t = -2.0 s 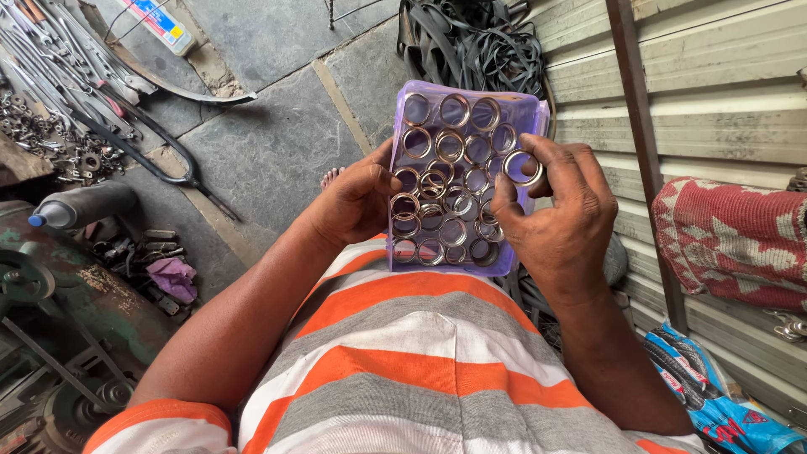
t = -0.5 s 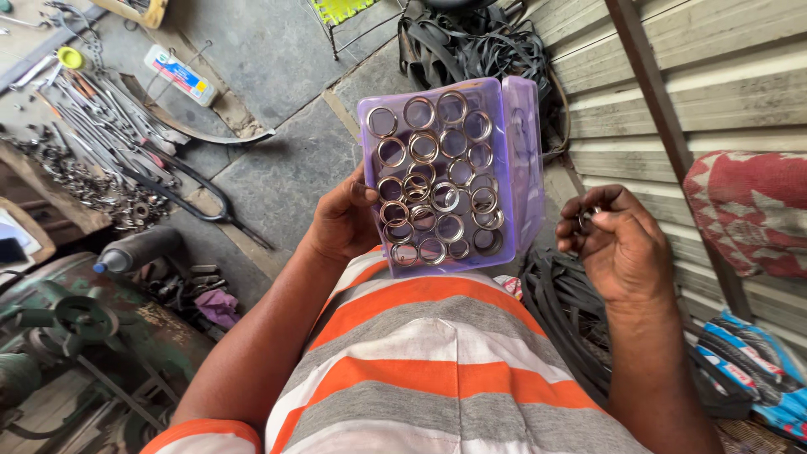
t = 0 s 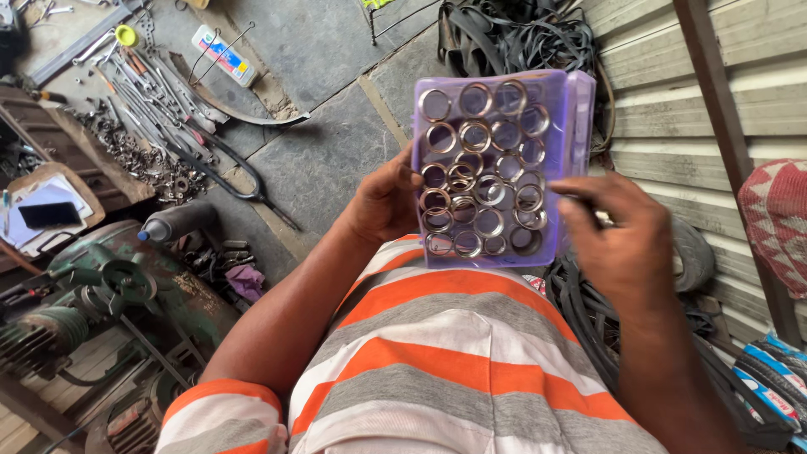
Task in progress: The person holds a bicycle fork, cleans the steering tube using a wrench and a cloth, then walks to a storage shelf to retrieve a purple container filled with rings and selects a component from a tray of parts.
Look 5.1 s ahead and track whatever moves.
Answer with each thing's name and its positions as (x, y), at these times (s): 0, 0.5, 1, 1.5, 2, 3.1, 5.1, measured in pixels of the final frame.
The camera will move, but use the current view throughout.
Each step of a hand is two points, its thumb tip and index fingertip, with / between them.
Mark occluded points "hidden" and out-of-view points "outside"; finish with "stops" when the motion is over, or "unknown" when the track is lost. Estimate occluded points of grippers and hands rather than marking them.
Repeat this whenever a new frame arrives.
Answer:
purple plastic container of rings: (494, 170) (481, 175) (468, 173) (450, 182) (443, 186) (187, 108) (129, 97)
shiny metal ring: (603, 218) hidden hidden hidden (493, 173) hidden hidden
left hand: (416, 181)/(455, 126) (405, 188)/(441, 134) (394, 193)/(425, 136) (388, 209)/(413, 150) (379, 215)/(405, 148) (118, 206)/(103, 139) (131, 97)/(129, 97)
right hand: (566, 206)/(558, 191) (480, 184)/(461, 157) (452, 198)/(464, 187) (395, 186)/(399, 173) (470, 143)/(468, 154) (336, 68)/(336, 65) (245, 56)/(244, 52)

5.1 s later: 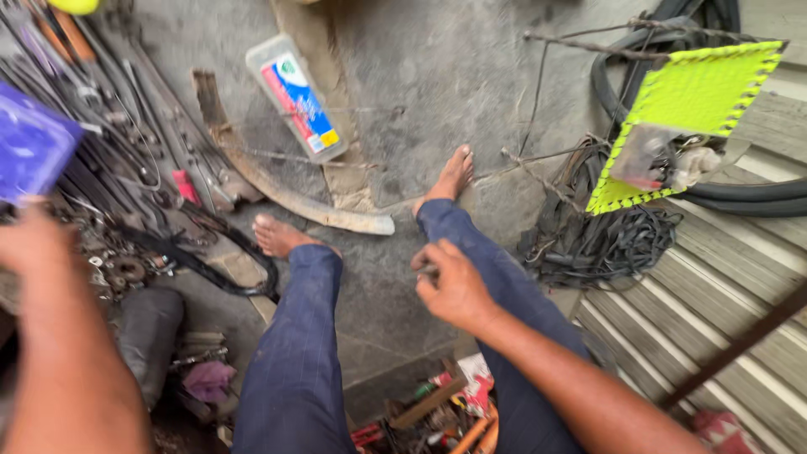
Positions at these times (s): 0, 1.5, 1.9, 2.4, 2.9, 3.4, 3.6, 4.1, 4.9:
purple plastic container of rings: (28, 145) (292, 177) (292, 177) (292, 177) (292, 177) hidden hidden hidden hidden
round red reflector: hidden (716, 188) (716, 188) (716, 188) (716, 188) (716, 188) (708, 186) (743, 188) (701, 240)
flat metal washer ring: hidden (644, 167) (644, 167) (644, 166) (646, 164) (648, 161) (646, 161) (676, 166) (630, 229)
left hand: (52, 174)/(40, 164) (584, 255)/(576, 244) (620, 224)/(611, 214) (634, 201)/(631, 195) (612, 211)/(607, 202) (615, 216)/(607, 210) (622, 212)/(614, 203) (654, 197)/(634, 184) (629, 212)/(625, 211)
right hand: (421, 276)/(420, 265) (691, 183)/(693, 163) (713, 180)/(722, 166) (650, 167)/(649, 167) (652, 159)/(658, 149) (634, 173)/(652, 158) (641, 171)/(651, 159) (661, 175)/(675, 171) (657, 174)/(664, 146)

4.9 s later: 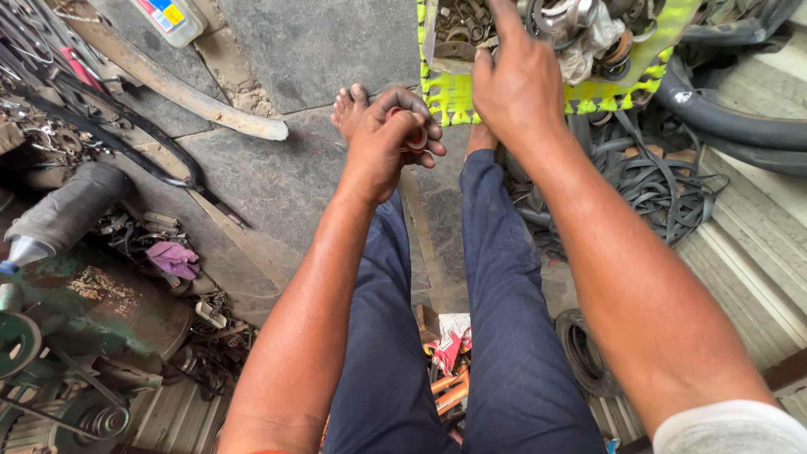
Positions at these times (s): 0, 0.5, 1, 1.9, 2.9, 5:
round red reflector: (409, 139) (398, 78) hidden hidden hidden hidden
clear tray of metal parts: (549, 38) (547, 38) (547, 34) (544, 36) (542, 35) (528, 41)
crumpled clear plastic bag: (588, 48) (588, 48) (588, 48) (588, 48) (571, 40) hidden
left hand: (416, 110)/(422, 111) (434, 56)/(425, 79) (432, 55)/(425, 80) (432, 57)/(422, 86) (434, 55)/(426, 80) (431, 56)/(426, 75)
right hand: (484, 53)/outside (485, 33)/(480, 6) (489, 73)/(489, 33) (533, 70)/(541, 44) (547, 68)/(618, 17) unknown

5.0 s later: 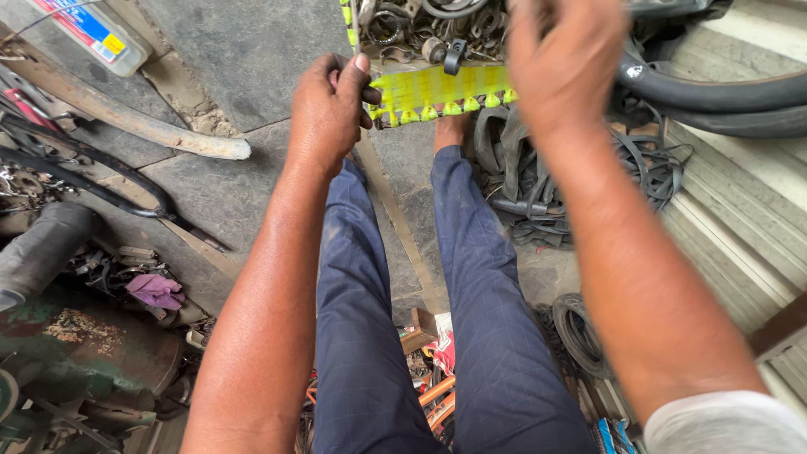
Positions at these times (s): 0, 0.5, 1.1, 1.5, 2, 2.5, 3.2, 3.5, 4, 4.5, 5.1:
clear tray of metal parts: (460, 33) (478, 28) (476, 28) (475, 35) (473, 35) (468, 38) (473, 38) (478, 39) (468, 40) (471, 37) (475, 35)

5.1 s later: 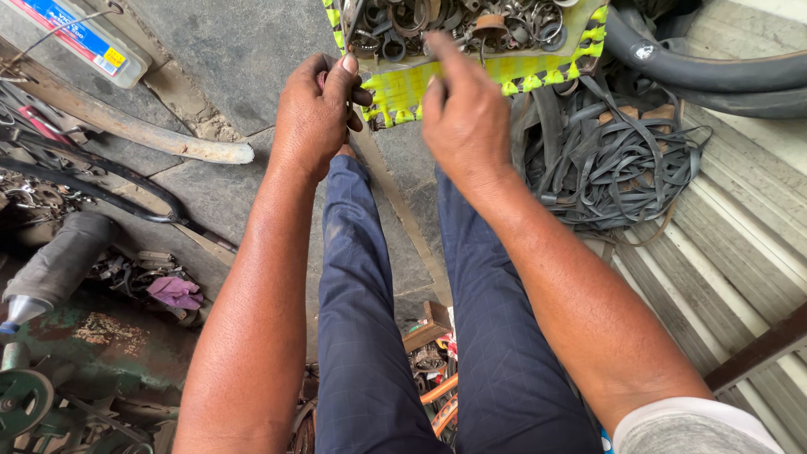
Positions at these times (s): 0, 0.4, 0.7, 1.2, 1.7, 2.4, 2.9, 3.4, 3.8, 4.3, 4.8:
round red reflector: hidden hidden hidden hidden hidden hidden hidden (399, 147) (418, 146) (437, 144) (452, 131)
flat metal washer ring: hidden hidden hidden hidden hidden hidden hidden (406, 134) (428, 131) (438, 134) (456, 120)
left hand: (352, 58)/(356, 79) (352, 56)/(356, 78) (348, 59)/(353, 79) (350, 57)/(356, 77) (352, 57)/(356, 79) (357, 55)/(366, 76) (358, 61)/(366, 83) (388, 107)/(416, 102) (401, 110)/(438, 100) (417, 102)/(442, 113) (426, 85)/(449, 105)
right hand: (441, 79)/(445, 32) (487, 33)/outside (450, 70)/(469, 7) (505, 41)/(506, 9) (500, 80)/(521, 27) (531, 54)/(556, 4) (514, 72)/(549, 11) (519, 92)/(544, 32) (540, 79)/(557, 27) (558, 69)/(576, 17) (462, 151)/(475, 107)

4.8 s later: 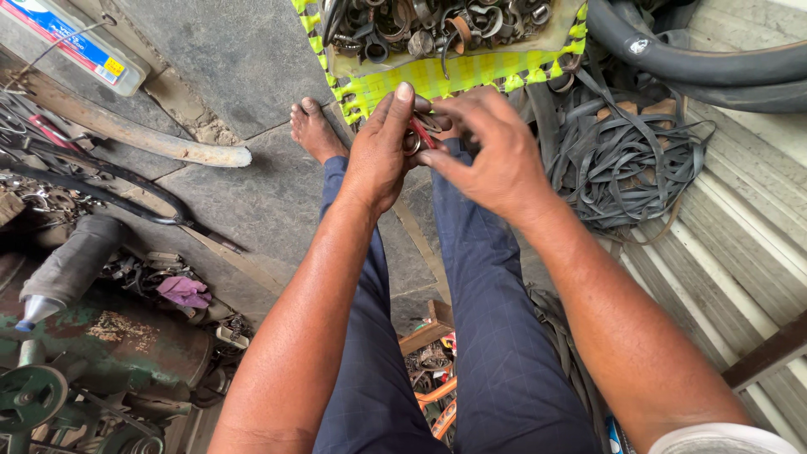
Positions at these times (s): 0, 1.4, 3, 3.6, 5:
round red reflector: (422, 132) (515, 1) stops
left hand: (398, 87)/(427, 106) (357, 229)/(368, 227) (359, 46)/(328, 19) (387, 110)/(384, 84) (367, 188)/(372, 174)
right hand: (434, 153)/(444, 108) (405, 54)/(382, 27) (540, 41)/(558, 24) (459, 45)/(473, 50) unknown

